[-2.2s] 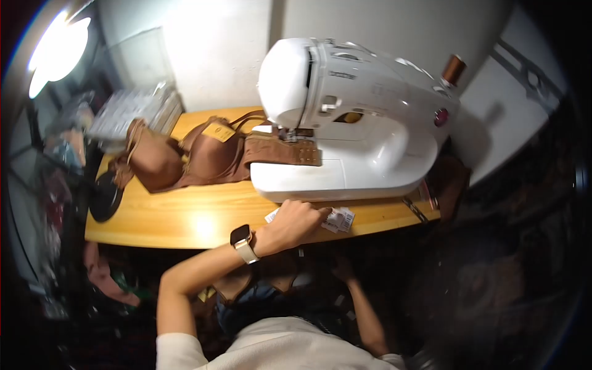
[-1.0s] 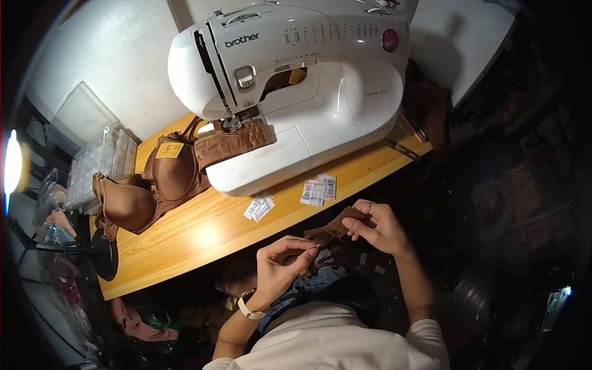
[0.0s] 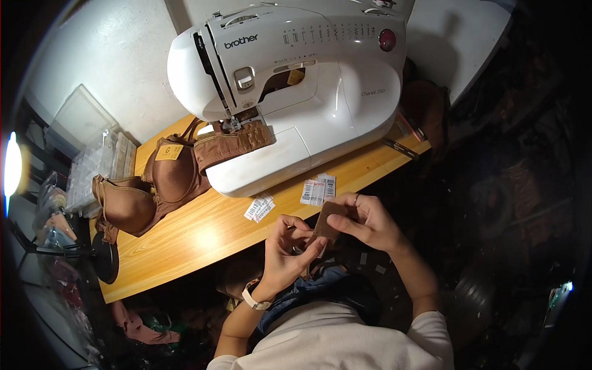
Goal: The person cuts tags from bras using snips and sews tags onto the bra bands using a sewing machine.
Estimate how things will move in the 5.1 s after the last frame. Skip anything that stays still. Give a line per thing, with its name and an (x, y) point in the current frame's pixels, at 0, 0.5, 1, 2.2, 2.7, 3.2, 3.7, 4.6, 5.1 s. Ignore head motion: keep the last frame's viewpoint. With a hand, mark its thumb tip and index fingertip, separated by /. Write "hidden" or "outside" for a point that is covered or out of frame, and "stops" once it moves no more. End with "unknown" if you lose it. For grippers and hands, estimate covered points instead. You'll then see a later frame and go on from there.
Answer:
brown bra with yellow tag: (159, 190) (159, 190) (159, 190) (159, 190) (159, 190) (159, 190) (159, 190) (159, 190) (170, 152)
brown bra with yellow tag: (305, 259) (308, 260) (305, 261) (226, 336) (250, 323) (291, 311) (127, 211) (127, 197) (129, 194)
left hand: (320, 240)/(302, 228) (318, 243)/(300, 227) (314, 241)/(299, 223) (161, 338)/(153, 318) (226, 343)/(226, 327) (268, 326)/(271, 308) (92, 254)/(82, 229) (224, 144)/(222, 137) (195, 173)/(194, 164)
right hand: (334, 216)/(332, 208) (319, 232)/(315, 229) (319, 237)/(317, 228) (285, 291)/(279, 293) (285, 285)/(282, 285) (413, 262)/(407, 260) (289, 140)/(285, 131) (244, 138)/(232, 126) (261, 148)/(247, 138)

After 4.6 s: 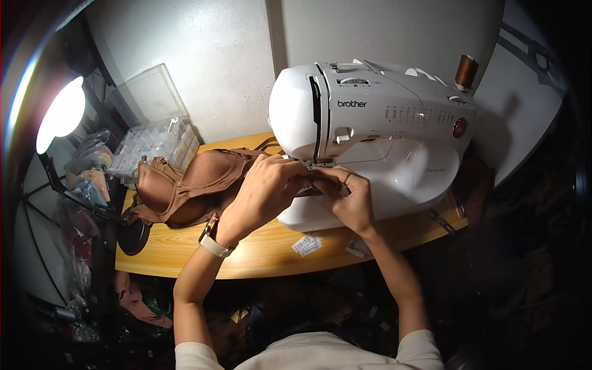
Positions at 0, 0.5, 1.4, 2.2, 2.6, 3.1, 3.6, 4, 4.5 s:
left hand: (304, 183)/(303, 176) (269, 199)/(271, 191) (284, 223)/(290, 203) (281, 223)/(285, 204) (283, 221)/(286, 205) (282, 221)/(285, 205) (272, 194)/(270, 186) (276, 192)/(271, 187) (278, 192)/(273, 188)
right hand: (321, 182)/(315, 169) (331, 194)/(321, 182) (330, 195)/(321, 179) (336, 196)/(322, 180) (333, 194)/(322, 179) (334, 193)/(321, 178) (332, 191)/(322, 179) (331, 187)/(324, 179) (328, 185)/(322, 177)

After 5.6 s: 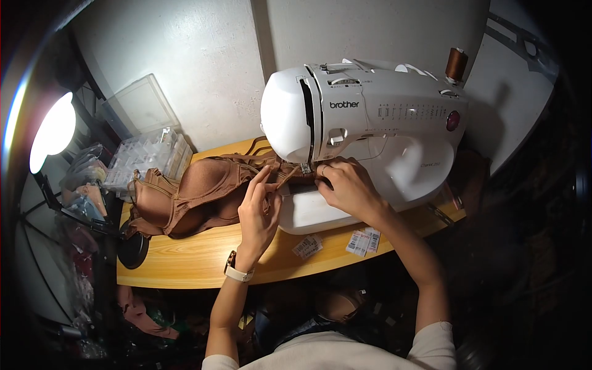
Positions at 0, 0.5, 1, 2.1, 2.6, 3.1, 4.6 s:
left hand: (277, 195)/(274, 187) (276, 194)/(275, 186) (277, 192)/(274, 184) (258, 189)/(258, 177) (299, 205)/(303, 188) (300, 200)/(303, 186) (290, 204)/(302, 180)
right hand: (319, 182)/(320, 172) (321, 187)/(323, 181) (321, 187)/(323, 179) (324, 184)/(321, 170) (335, 169)/(333, 166) (324, 187)/(323, 175) (324, 189)/(322, 178)

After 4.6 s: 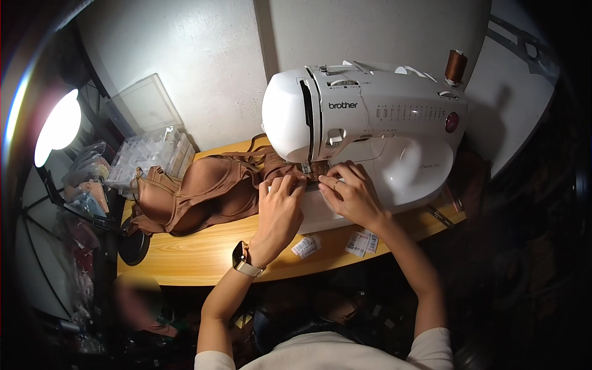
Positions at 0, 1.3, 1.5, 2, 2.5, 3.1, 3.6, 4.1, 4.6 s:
brown bra with yellow tag: (187, 195) (202, 186) (203, 185) (204, 185) (204, 186) (204, 186) (205, 184) (227, 66) (268, 70)
left hand: (290, 204)/(302, 179) (213, 191)/(207, 171) (215, 190)/(210, 178) (219, 204)/(211, 181) (220, 205)/(211, 182) (218, 198)/(211, 182) (217, 192)/(212, 184) (257, 65)/(271, 55) (275, 82)/(283, 67)

